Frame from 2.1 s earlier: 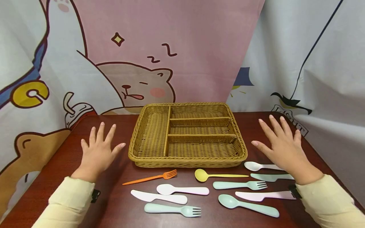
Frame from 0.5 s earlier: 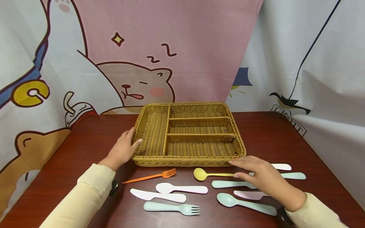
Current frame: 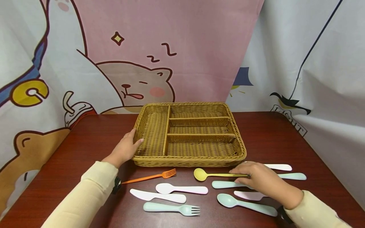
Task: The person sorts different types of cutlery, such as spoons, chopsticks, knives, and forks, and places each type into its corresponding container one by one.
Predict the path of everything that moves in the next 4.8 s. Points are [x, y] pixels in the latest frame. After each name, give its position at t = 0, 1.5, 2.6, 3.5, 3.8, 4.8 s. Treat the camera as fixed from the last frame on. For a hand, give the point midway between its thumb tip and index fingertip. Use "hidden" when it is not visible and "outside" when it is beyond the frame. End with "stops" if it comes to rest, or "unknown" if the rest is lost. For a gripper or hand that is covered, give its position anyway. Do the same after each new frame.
mint green plastic fork: [237, 184] [235, 176] [213, 142] [198, 143] [196, 146] [196, 152]
right hand: [237, 178] [238, 178] [216, 144] [201, 144] [199, 147] [198, 151]

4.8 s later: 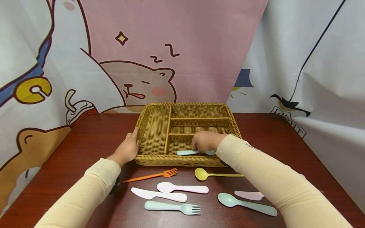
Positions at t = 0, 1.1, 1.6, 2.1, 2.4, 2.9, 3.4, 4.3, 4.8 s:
mint green plastic fork: [173, 207] [173, 207] [173, 207] [173, 207] [173, 207] [173, 207] [173, 207] [174, 209] [178, 195]
right hand: [199, 151] [190, 155] [184, 173] [180, 192] [180, 197] [181, 207] [181, 212] [186, 211] [188, 197]

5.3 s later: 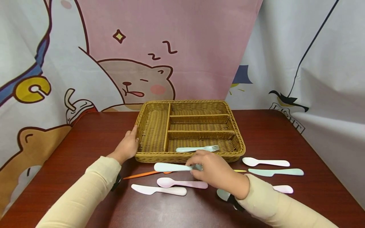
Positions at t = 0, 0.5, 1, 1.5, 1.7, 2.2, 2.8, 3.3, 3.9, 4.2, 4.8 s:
mint green plastic fork: [184, 168] [192, 149] [197, 139] [201, 139] [201, 139] [201, 142] [200, 145] [196, 145] stops
right hand: [193, 169] [200, 151] [205, 142] [208, 141] [208, 142] [209, 143] [209, 145] [207, 143] [199, 138] [194, 139] [182, 146]

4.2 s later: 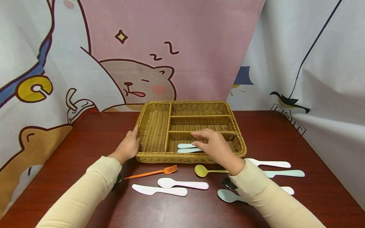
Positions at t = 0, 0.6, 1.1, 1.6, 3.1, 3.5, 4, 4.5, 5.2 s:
orange plastic fork: [152, 173] [152, 173] [152, 173] [152, 173] [151, 174] [151, 174] [151, 174] [151, 174] [166, 166]
right hand: [195, 139] [183, 146] [171, 156] [159, 163] [154, 176] [156, 175] [153, 175] [156, 177] [171, 165]

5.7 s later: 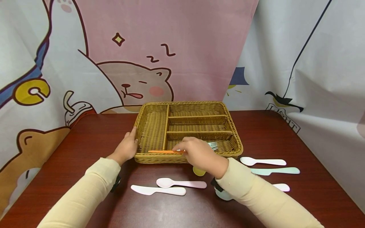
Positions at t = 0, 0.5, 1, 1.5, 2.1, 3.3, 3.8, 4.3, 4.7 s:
orange plastic fork: [176, 152] [191, 142] [200, 138] [205, 140] [206, 144] stops
right hand: [182, 153] [195, 143] [207, 138] [212, 139] [211, 144] [213, 141] [214, 137] [223, 135] [228, 141]

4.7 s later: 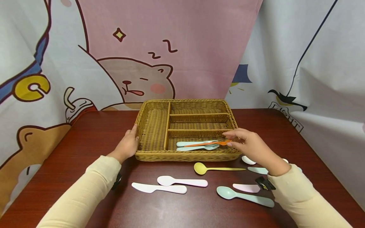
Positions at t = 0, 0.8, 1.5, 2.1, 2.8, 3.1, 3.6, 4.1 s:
mint green plastic spoon: [245, 196] [245, 196] [245, 196] [245, 196] [245, 196] [245, 196] [244, 197] [241, 183]
right hand: [230, 139] [241, 156] [247, 181] [254, 196] [258, 202] [258, 202] [257, 201] [252, 187]

